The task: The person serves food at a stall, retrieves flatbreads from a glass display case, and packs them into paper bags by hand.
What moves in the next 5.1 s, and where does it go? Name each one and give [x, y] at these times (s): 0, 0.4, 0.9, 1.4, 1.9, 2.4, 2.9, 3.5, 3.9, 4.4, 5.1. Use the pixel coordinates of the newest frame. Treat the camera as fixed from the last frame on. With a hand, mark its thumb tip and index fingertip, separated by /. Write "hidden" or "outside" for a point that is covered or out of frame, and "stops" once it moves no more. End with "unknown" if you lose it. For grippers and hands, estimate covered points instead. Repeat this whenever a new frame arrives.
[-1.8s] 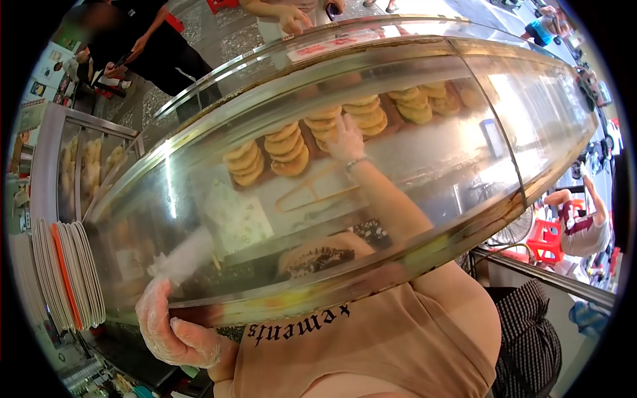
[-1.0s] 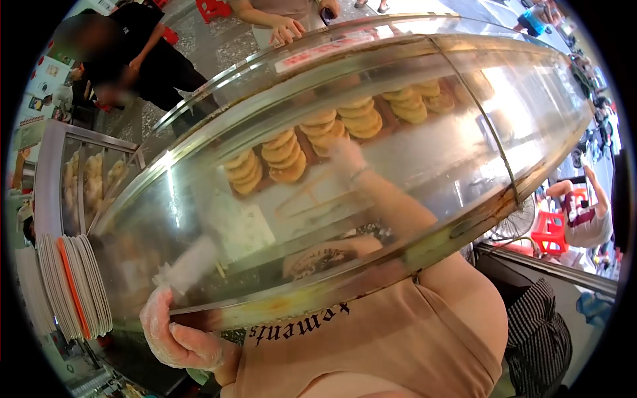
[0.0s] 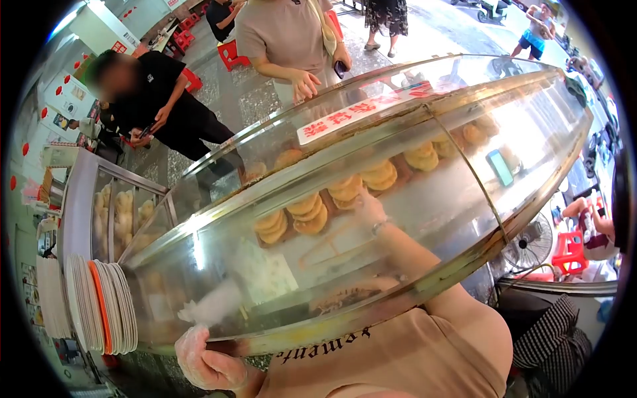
left hand: [203, 350]/[200, 332] [199, 351]/[198, 335] [201, 352]/[199, 335] [201, 352]/[201, 335] [201, 354]/[198, 332] [209, 350]/[206, 329] [213, 354]/[209, 331] [204, 348]/[202, 325] [230, 397]/[238, 388] [263, 268]/[258, 258] [249, 260]/[248, 259]
right hand: [356, 206]/[359, 190] [329, 225]/[326, 203] [353, 212]/[364, 192] [376, 197]/[383, 182] [348, 214]/[358, 197] [270, 246]/[262, 237] [300, 229]/[301, 205] [398, 167]/[415, 149] [393, 171]/[406, 153] [336, 217]/[333, 207] [369, 194]/[373, 183]

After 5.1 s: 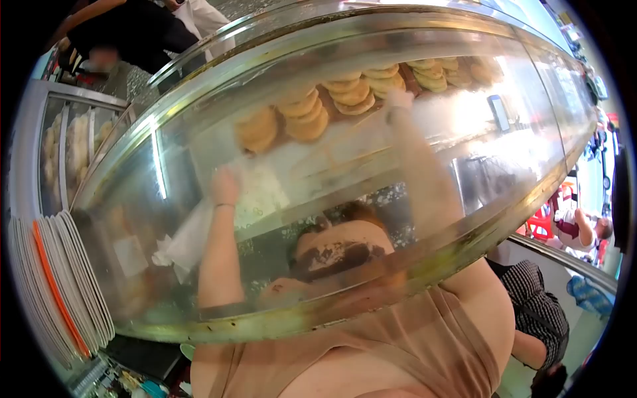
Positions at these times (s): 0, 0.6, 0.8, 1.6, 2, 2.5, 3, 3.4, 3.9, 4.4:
white paper bag with green print: [254, 189] [323, 193] [338, 197] [363, 200] [367, 192] [350, 191] [342, 203] [277, 247] [253, 249] [239, 229]
left hand: [231, 174]/[229, 173] [303, 188]/[301, 186] [318, 186]/[318, 184] [343, 165]/[357, 163] [354, 174]/[350, 175] [324, 188]/[320, 193] [318, 210]/[314, 215] [253, 256]/[255, 261] [234, 253]/[236, 257] [224, 235]/[224, 232]
right hand: [382, 100]/[386, 90] [348, 205]/[343, 199] [359, 198]/[349, 198] [409, 188]/[401, 182] [380, 170]/[376, 161] [340, 153]/[339, 154] [331, 103]/[328, 109] [247, 109]/[250, 105] [245, 100]/[249, 96] [257, 99]/[261, 94]

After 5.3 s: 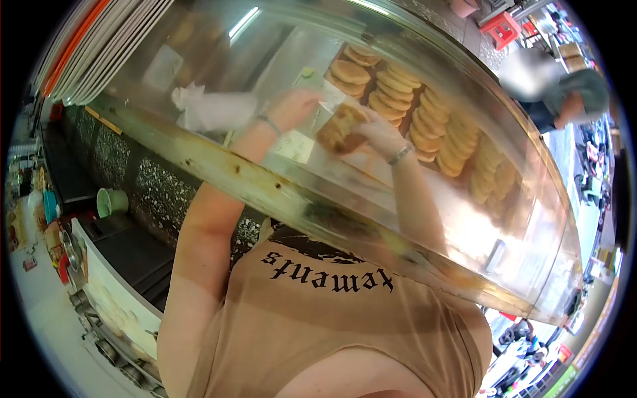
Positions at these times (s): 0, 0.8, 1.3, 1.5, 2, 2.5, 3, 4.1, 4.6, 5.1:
white paper bag with green print: [317, 117] [308, 128] [209, 147] [202, 157] [191, 150] [196, 159] [190, 136] [288, 121] [308, 132] [348, 153]
round golden flatbread: [341, 129] [331, 144] [205, 162] [207, 162] [190, 151] [191, 142] [192, 130] [278, 121] [308, 130] hidden
left hand: [313, 103]/[318, 99] [304, 125]/[310, 121] [204, 144]/[208, 139] [195, 145]/[198, 143] [186, 143]/[194, 139] [194, 145]/[204, 142] [192, 123]/[204, 126] [254, 131]/[253, 122] [284, 126]/[286, 125] [338, 170]/[344, 157]
right hand: [353, 129]/[346, 113] [336, 130]/[327, 122] [192, 144]/[198, 140] [193, 145]/[208, 148] [191, 174]/[198, 169] [189, 174]/[196, 174] [176, 165]/[180, 166] [289, 132]/[294, 123] [322, 138]/[325, 136] [377, 154]/[370, 155]

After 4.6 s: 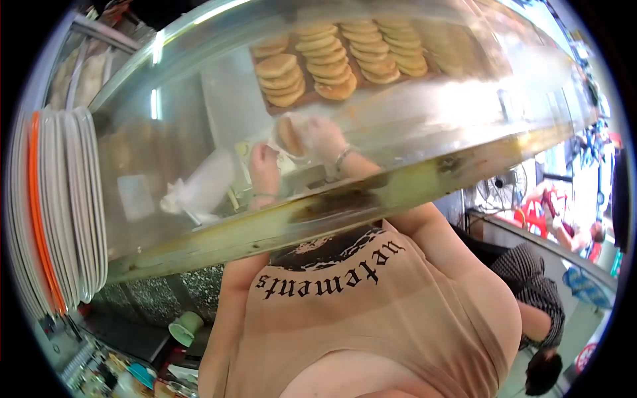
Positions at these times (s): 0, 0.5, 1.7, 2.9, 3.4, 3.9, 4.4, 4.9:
white paper bag with green print: [290, 136] [328, 126] hidden hidden hidden hidden hidden hidden
left hand: [269, 149]/[269, 146] [339, 143]/[334, 130] [194, 287]/[194, 281] [127, 291]/[129, 286] [150, 289]/[154, 286] [79, 254]/[77, 250] [77, 250]/[77, 244] [126, 281]/[126, 275]
right hand: [305, 131]/[305, 128] [356, 106]/[352, 111] [239, 233]/[243, 224] [135, 298]/[135, 289] [164, 295]/[166, 288] [129, 278]/[130, 273] [123, 279]/[126, 274] [152, 290]/[153, 282]

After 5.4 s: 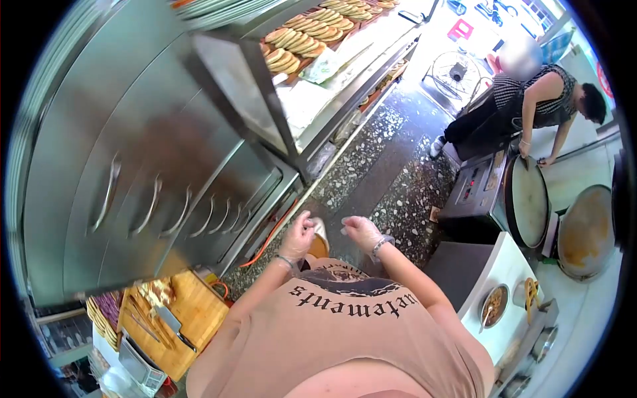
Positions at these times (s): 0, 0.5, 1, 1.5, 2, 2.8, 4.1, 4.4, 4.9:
white paper bag with green print: hidden [302, 98] [302, 98] [302, 98] [302, 98] [296, 70] [298, 44] [298, 43] [312, 42]
round golden flatbread: hidden hidden [312, 55] [313, 55] [327, 28] [321, 52] [308, 25] stops
left hand: [310, 230]/[308, 214] [324, 124]/[324, 118] [321, 96]/[311, 93] [310, 92]/[306, 92] [306, 90]/[305, 92] [299, 70]/[297, 70] [306, 41]/[305, 44] [314, 42]/[312, 37] [314, 41]/[312, 43]
right hand: [344, 229]/[344, 222] [354, 52]/[353, 52] [317, 52]/[316, 53] [318, 49]/[316, 49] [333, 23]/[325, 28] [321, 52]/[317, 56] [313, 42]/[305, 44] [315, 43]/[309, 46] [317, 35]/[313, 41]

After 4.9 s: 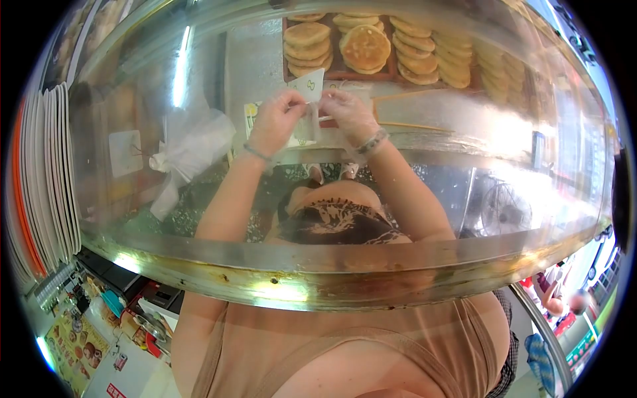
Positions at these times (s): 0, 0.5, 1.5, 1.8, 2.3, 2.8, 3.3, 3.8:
white paper bag with green print: [307, 101] [307, 129] [316, 137] [293, 133] [287, 96] [300, 94] [309, 118] [300, 98]
round golden flatbread: [365, 48] [365, 48] [365, 48] [367, 45] [353, 57] [333, 94] [314, 104] [299, 94]
left hand: [303, 107]/[303, 104] [305, 105]/[309, 104] [314, 120]/[312, 118] [281, 126]/[282, 122] [282, 98]/[283, 93] [298, 101]/[305, 90] [283, 121]/[286, 116] [270, 100]/[271, 98]
right hand: [320, 100]/[313, 98] [317, 105]/[317, 89] [323, 146]/[319, 144] [369, 46]/[373, 41] [361, 55]/[360, 47] [330, 98]/[324, 95] [337, 106]/[342, 100] [325, 94]/[326, 97]

